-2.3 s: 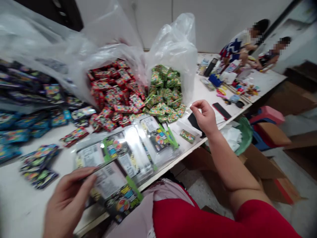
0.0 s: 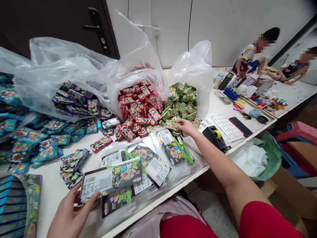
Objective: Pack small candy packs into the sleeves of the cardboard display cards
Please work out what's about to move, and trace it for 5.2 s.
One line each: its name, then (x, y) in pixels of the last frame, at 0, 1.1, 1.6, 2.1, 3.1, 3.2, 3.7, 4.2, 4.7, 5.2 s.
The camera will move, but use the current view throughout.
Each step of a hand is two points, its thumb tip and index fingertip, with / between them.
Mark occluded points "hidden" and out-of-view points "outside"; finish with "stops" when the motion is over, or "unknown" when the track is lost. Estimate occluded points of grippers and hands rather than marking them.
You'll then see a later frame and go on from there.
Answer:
black and green candy box: hidden (119, 173) (120, 179) (99, 183) (104, 185) (105, 186) (113, 185) (111, 197) (93, 198) (86, 205)
green candy packs: (172, 124) (152, 144) (134, 166) hidden hidden hidden hidden hidden hidden hidden
red candy packs: hidden hidden hidden (152, 118) (164, 142) (165, 144) (131, 172) (128, 183) hidden hidden
right hand: (176, 127)/(176, 123) (157, 156)/(146, 139) (144, 183)/(126, 161) (150, 120)/(152, 118) (161, 145)/(159, 136) (165, 152)/(162, 137) (140, 180)/(125, 165) (135, 195)/(114, 179) (103, 190)/(91, 181) (99, 179)/(94, 171)

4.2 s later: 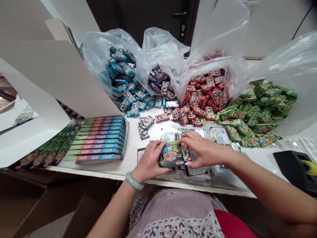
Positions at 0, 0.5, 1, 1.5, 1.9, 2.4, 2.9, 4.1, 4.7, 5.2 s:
black and green candy box: (170, 155) (159, 149) (155, 150) (158, 151) (147, 158) (137, 155) (144, 151) (151, 151) (145, 154) (153, 150)
purple candy packs: (146, 122) (146, 122) (146, 122) (146, 122) (145, 123) (162, 119) (169, 141) hidden hidden hidden
blue candy packs: hidden hidden hidden hidden hidden (143, 121) (143, 121) (143, 121) (143, 119) (179, 125)
left hand: (169, 168)/(167, 141) (161, 162)/(153, 139) (157, 163)/(149, 141) (159, 164)/(152, 142) (151, 173)/(139, 146) (143, 167)/(131, 144) (149, 162)/(139, 141) (156, 164)/(145, 140) (148, 167)/(136, 143) (155, 162)/(147, 138)
right hand: (189, 165)/(177, 144) (171, 147)/(165, 137) (168, 139)/(164, 131) (164, 140)/(161, 132) (145, 125)/(151, 119) (157, 118)/(157, 114) (173, 151)/(165, 132) (159, 138)/(154, 134) (145, 120)/(146, 117) (180, 125)/(177, 121)

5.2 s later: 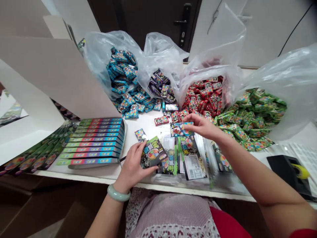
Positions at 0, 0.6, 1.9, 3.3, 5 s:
black and green candy box: (154, 154) (163, 154) (178, 164) (188, 180) hidden
blue candy packs: (181, 129) (181, 141) hidden hidden hidden
white sticker backing paper: (260, 160) (260, 160) (260, 160) (260, 160) (279, 162)
left hand: (156, 166)/(148, 142) (166, 169)/(159, 143) (172, 159)/(162, 142) (183, 157)/(181, 158) unknown
right hand: (182, 129)/(179, 125) (179, 144)/(176, 133) (187, 150)/(185, 135) (192, 159)/(193, 160) (304, 177)/(296, 175)

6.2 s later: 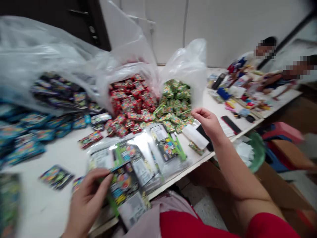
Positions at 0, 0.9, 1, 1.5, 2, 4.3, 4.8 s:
black and green candy box: (126, 195) (118, 203) (118, 204) (81, 218) outside hidden hidden
white sticker backing paper: (195, 137) (195, 137) (195, 137) (195, 137) hidden (245, 127) hidden
sheet of oval stickers: (225, 128) (225, 128) (225, 128) (225, 128) (225, 128) (225, 128) (216, 122)
left hand: (112, 177)/(111, 174) (114, 181)/(107, 181) (114, 180)/(107, 181) (76, 236)/(66, 221) outside unknown
right hand: (193, 115)/(193, 116) (112, 174)/(117, 173) (113, 173)/(117, 172) (106, 167)/(110, 172) outside (251, 127)/(260, 119) (221, 125)/(223, 122)

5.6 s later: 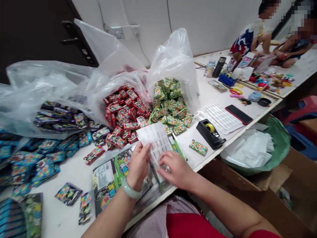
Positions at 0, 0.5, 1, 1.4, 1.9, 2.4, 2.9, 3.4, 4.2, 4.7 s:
sheet of oval stickers: (156, 145) (143, 182) (144, 193) (138, 195) (142, 192) (143, 195) (143, 195) (143, 193) (142, 195) (142, 196)
left hand: (152, 142)/(151, 139) (130, 165)/(122, 153) (132, 169)/(131, 166) (143, 167)/(143, 161) (146, 164)/(147, 166) (147, 164)/(146, 168) (147, 163)/(147, 167) (140, 164)/(140, 163) (140, 166)/(140, 168) (141, 165)/(141, 168)
right hand: (161, 168)/(161, 164) (152, 153)/(153, 149) (153, 160)/(155, 159) (149, 163)/(151, 162) (155, 160)/(154, 161) (156, 160)/(153, 162) (152, 161)/(149, 162) (150, 162)/(148, 161) (147, 163)/(148, 162) (142, 167)/(142, 166)

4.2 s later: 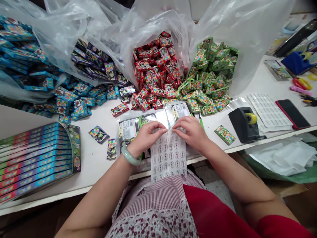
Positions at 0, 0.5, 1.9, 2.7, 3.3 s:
left hand: (167, 130)/(165, 132) (167, 130)/(166, 133) (157, 131)/(157, 129) stops
right hand: (173, 130)/(174, 130) (168, 132)/(168, 131) (164, 131)/(164, 131) (164, 131)/(163, 129) (164, 132)/(164, 133)

